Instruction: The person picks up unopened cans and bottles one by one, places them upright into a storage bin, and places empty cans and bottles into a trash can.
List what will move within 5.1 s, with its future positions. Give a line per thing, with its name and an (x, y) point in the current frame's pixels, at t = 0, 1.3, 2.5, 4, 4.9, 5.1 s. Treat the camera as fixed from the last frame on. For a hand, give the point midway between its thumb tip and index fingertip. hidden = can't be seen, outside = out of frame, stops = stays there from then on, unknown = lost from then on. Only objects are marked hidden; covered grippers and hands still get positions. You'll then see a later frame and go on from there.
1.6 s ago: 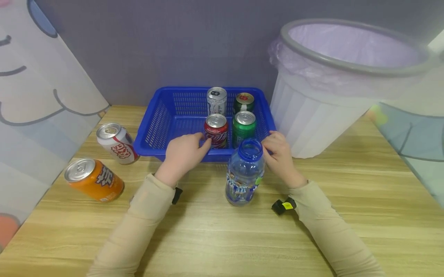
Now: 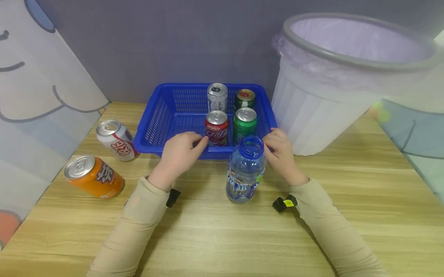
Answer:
orange Fanta can: (95, 177) (95, 177) (95, 177) (96, 175) (89, 169) (89, 168)
left hand: (200, 146) (116, 128) (91, 150) (89, 170) (75, 161) (75, 160)

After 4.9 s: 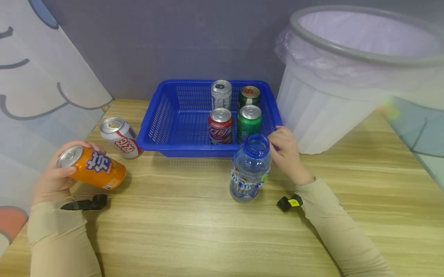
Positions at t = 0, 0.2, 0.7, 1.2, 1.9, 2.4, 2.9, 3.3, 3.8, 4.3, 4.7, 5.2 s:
orange Fanta can: (92, 168) (93, 167) (92, 163) (94, 156) (109, 146) (103, 142) (103, 138) (105, 136) (108, 134) (125, 130) (137, 125) (161, 125)
left hand: (79, 159) (80, 158) (78, 153) (81, 145) (96, 132) (88, 127) (89, 122) (90, 120) (93, 117) (111, 111) (123, 106) (152, 109)

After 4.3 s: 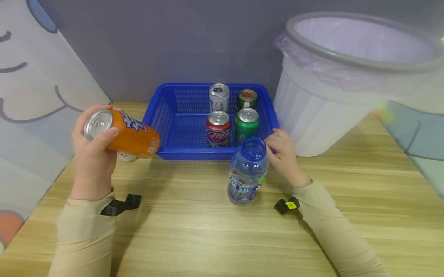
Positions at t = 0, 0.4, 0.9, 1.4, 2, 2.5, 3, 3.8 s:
orange Fanta can: (123, 133) (136, 128) (160, 128) (164, 129) (166, 129) (170, 126) (169, 102) (180, 80)
left hand: (110, 114) (121, 109) (150, 112) (161, 116) (167, 119) (171, 109) (170, 77) (182, 56)

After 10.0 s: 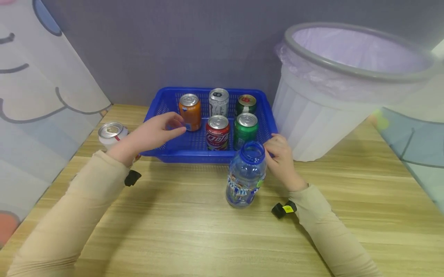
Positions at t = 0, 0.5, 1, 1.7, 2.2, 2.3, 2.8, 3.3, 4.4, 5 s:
left hand: (182, 127) (183, 138) (180, 142) (167, 139) (150, 129) (145, 126) (97, 111) (99, 121) (114, 127) (114, 128)

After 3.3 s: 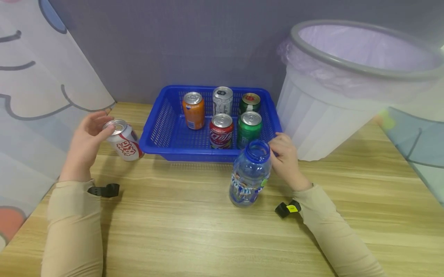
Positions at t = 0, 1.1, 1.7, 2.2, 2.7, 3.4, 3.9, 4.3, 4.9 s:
white and red Diet Coke can: (124, 140) (124, 140) (123, 140) (120, 138) (111, 131) (103, 122) (110, 122) (135, 119) (171, 122)
left hand: (103, 118) (118, 124) (118, 126) (112, 122) (101, 113) (88, 103) (96, 102) (126, 99) (170, 105)

